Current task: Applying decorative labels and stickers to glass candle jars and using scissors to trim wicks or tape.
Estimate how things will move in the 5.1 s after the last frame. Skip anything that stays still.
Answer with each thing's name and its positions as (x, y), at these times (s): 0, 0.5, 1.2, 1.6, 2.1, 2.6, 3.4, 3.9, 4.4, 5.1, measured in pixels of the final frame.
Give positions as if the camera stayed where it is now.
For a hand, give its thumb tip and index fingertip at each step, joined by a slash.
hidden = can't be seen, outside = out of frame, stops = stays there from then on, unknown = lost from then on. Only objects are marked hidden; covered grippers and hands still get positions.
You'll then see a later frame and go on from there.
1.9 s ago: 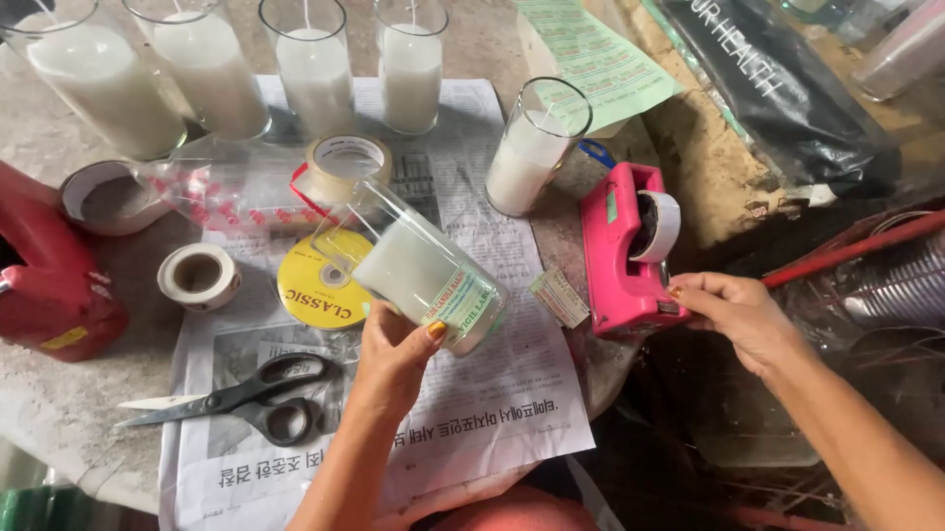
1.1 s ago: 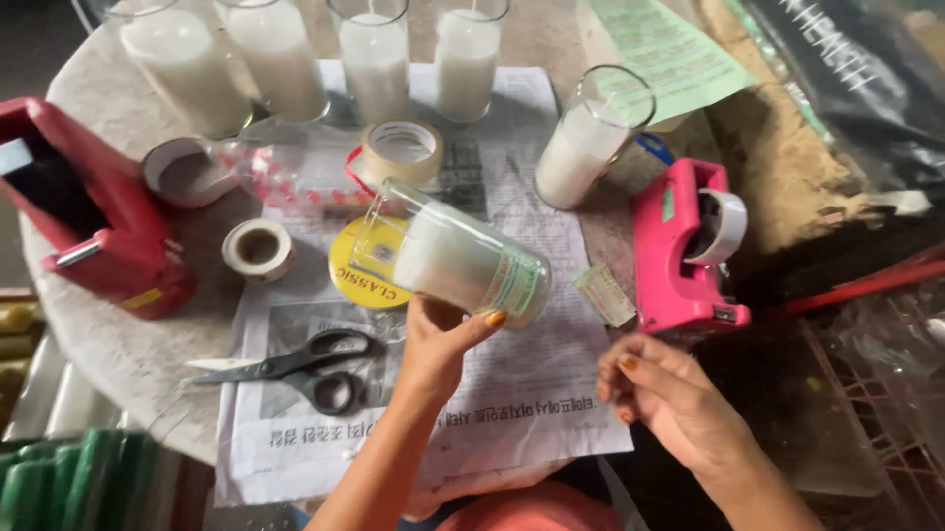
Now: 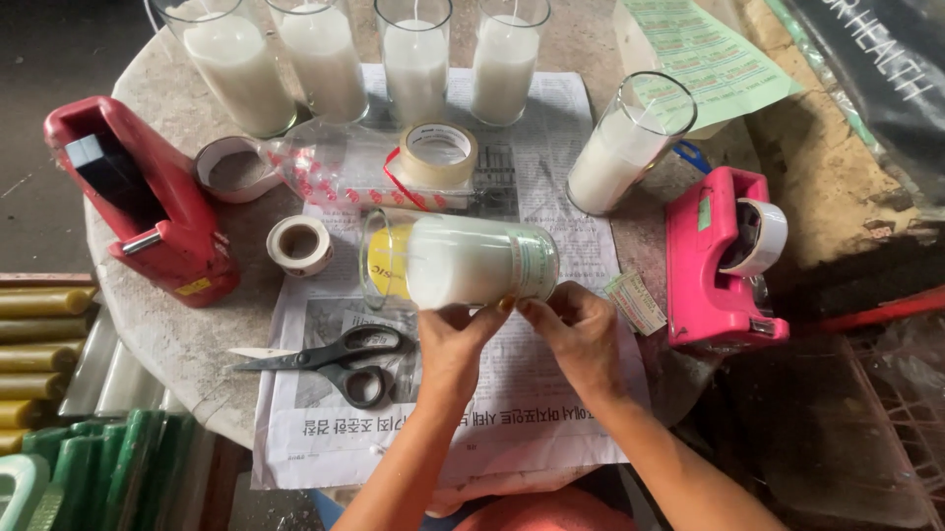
glass candle with green label: (462, 261) (546, 259) (556, 262) stops
roll of round picture stickers: (298, 245) (298, 245) (329, 270) (482, 371) (501, 371) (492, 380) (493, 380) (495, 382) (513, 373) (507, 364)
left hand: (520, 304)/(486, 264) (548, 324)/(512, 231) (346, 299)/(323, 286) (472, 383)/(489, 367) (500, 403)/(490, 361) (500, 400)/(487, 374) (490, 403)/(492, 358) (482, 410)/(496, 360) (481, 393)/(486, 352) (499, 405)/(480, 348)
right hand: (518, 302)/(539, 326) (553, 388)/(566, 393) (494, 438)/(497, 435) (489, 390)/(470, 338) (510, 374)/(498, 337) (526, 380)/(510, 361) (517, 383)/(512, 372) (521, 378)/(518, 376) (534, 368)/(522, 338) (527, 376)/(534, 335)

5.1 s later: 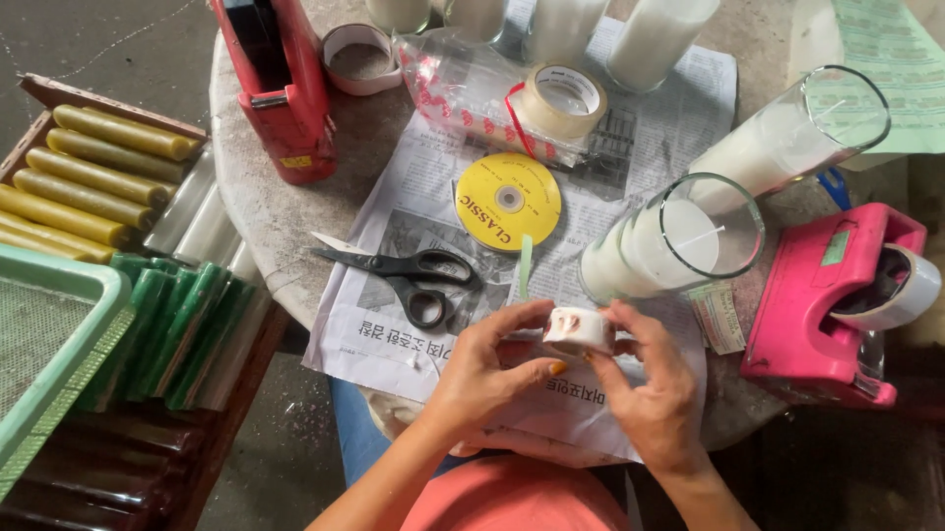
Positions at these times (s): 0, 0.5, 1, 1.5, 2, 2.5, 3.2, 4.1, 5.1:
roll of round picture stickers: (579, 330) (566, 343) (565, 338) (567, 360) (569, 364) (581, 337) (578, 346) (579, 342) (578, 326)
left hand: (558, 366)/(551, 307) (543, 357)/(546, 317) (548, 355)/(540, 315) (528, 350)/(534, 347) (527, 350)/(529, 351) (534, 334)/(536, 349) (548, 365)/(538, 375) (494, 350)/(481, 360) (524, 377)/(538, 361)
right hand: (592, 349)/(615, 311) (578, 364)/(584, 329) (580, 362)/(587, 325) (580, 360)/(577, 329) (585, 356)/(568, 329) (593, 341)/(578, 314) (597, 333)/(573, 350) (603, 326)/(582, 307) (577, 390)/(572, 372)

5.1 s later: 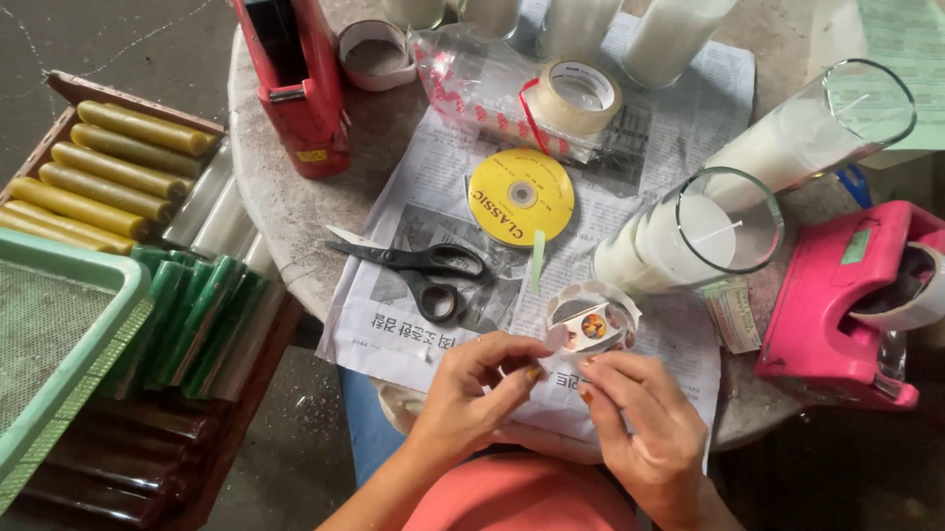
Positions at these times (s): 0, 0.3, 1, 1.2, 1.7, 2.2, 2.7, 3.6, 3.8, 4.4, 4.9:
roll of round picture stickers: (591, 322) (591, 322) (591, 322) (591, 322) (591, 322) (591, 322) (591, 322) (488, 278) (400, 111) (408, 136) (408, 136)
black scissors: (415, 265) (415, 265) (415, 265) (415, 265) (415, 265) (415, 265) (415, 265) (415, 265) (415, 265) (420, 262) (569, 365)
small round picture sticker: hidden hidden hidden (577, 389) (563, 398) (567, 399) (549, 384) (353, 355) (363, 362) (392, 347) (429, 353)
left hand: (536, 371)/(550, 356) (542, 385)/(566, 367) (537, 389)/(559, 371) (553, 385)/(570, 367) (535, 386)/(552, 372) (515, 362)/(500, 342) (538, 389)/(535, 387) (349, 363)/(351, 367) (359, 371)/(362, 372) (393, 351)/(387, 359) (434, 354)/(424, 361)
right hand: (589, 385)/(585, 367) (575, 370)/(571, 358) (620, 361)/(608, 349) (605, 376)/(586, 381) (593, 398)/(556, 395) (574, 404)/(575, 411) (559, 396)/(550, 394) (538, 298)/(500, 272) (424, 164)/(408, 137) (455, 290)/(438, 248) (599, 407)/(570, 346)

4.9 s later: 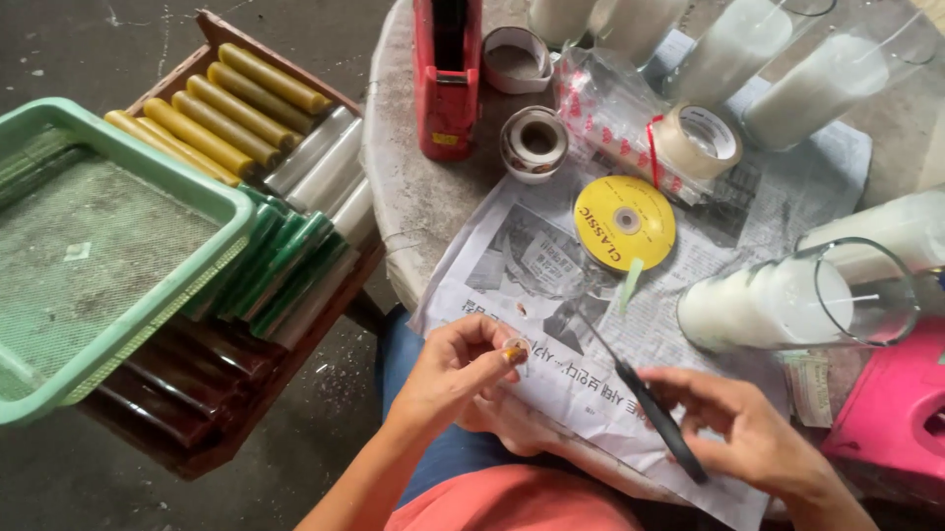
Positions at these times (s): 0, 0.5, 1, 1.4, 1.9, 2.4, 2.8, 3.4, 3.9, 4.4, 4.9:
black scissors: (642, 395) (639, 416) (633, 413) (638, 419) (646, 431) (645, 425) (648, 424) (644, 425) (647, 432) stops
small round picture sticker: (515, 350) (579, 362) (586, 362) (587, 372) (590, 385) (596, 373) (600, 370) (608, 372) (595, 385) (584, 395) (588, 396)
left hand: (521, 352)/(507, 356) (584, 364)/(559, 365) (592, 364)/(566, 366) (596, 372)/(574, 372) (597, 388)/(576, 384) (587, 372)/(582, 340) (614, 376)/(595, 382) (613, 380)/(599, 388) (603, 390)/(579, 395) (592, 404)/(574, 403) (590, 407)/(572, 400)
right hand: (663, 443)/(641, 377) (671, 470)/(632, 412) (663, 459)/(631, 408) (673, 465)/(637, 415) (680, 481)/(646, 429) (677, 478)/(647, 424) (682, 474)/(645, 424) (678, 479)/(639, 426) (682, 482)/(652, 438) (682, 496)/(647, 430) (677, 486)/(641, 425)

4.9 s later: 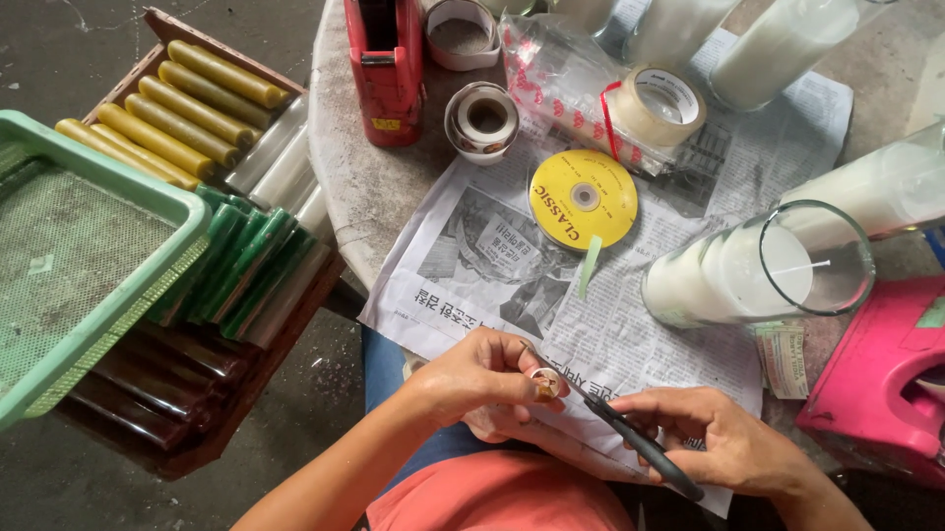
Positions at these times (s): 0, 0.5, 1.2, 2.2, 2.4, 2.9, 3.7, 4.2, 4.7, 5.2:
glass candle with green label: (750, 268) (750, 268) (750, 268) (730, 263) (717, 252) (721, 251) (791, 191) (796, 173) stops
plain white glass candle: (870, 187) (870, 187) (870, 187) (870, 187) (870, 187) (870, 187) (870, 187) (885, 176) (918, 269) (695, 278)
black scissors: (614, 419) (611, 417) (523, 300) stops
small round picture sticker: (545, 382) (540, 382) (545, 344) (771, 307) (737, 270) (732, 265) (755, 227) (769, 203) stops
left hand: (547, 393)/(530, 387) (543, 391)/(526, 387) (537, 366)/(548, 348) (794, 224)/(753, 196) (755, 193)/(737, 190) (766, 198)/(735, 183) (750, 276)/(719, 187) (578, 313)/(585, 264) (508, 320)/(512, 277) (670, 422)/(640, 283)
right hand: (642, 468)/(607, 408) (641, 459)/(605, 408) (582, 352)/(560, 337) (801, 319)/(780, 308) (755, 275)/(744, 275) (741, 265)/(754, 275) (738, 212)/(878, 161) (850, 225)/outside (851, 269)/outside (634, 314)/(723, 281)

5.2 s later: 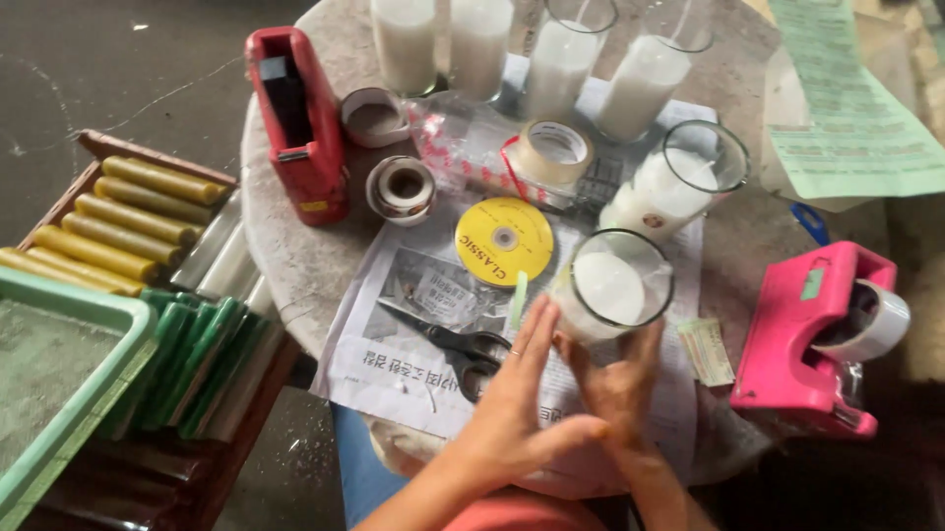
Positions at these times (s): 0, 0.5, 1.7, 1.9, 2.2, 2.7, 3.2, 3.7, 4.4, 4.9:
plain white glass candle: (610, 292) (573, 267) (426, 364) (503, 355) (580, 317) (600, 320) (626, 323) (626, 323) (626, 323) (605, 348)
blue-handled scissors: (809, 223) (809, 223) (809, 223) (809, 223) (809, 223) (901, 251) outside (653, 467) (788, 472) (808, 469)
left hand: (600, 428)/(552, 308) (577, 319)/(552, 219) (414, 398)/(430, 314) (482, 392)/(493, 308) (597, 377)/(550, 271) (619, 383)/(569, 275) (667, 485)/(667, 416) (652, 448)/(633, 425) (670, 522)/(655, 464) (608, 321)/(591, 275)
right hand: (560, 335)/(630, 291) (594, 353)/(591, 323) outside (932, 293)/(913, 285) (855, 284)/(886, 312) outside outside (749, 469)/(702, 392) (777, 466)/(750, 450) (741, 432)/(743, 425)

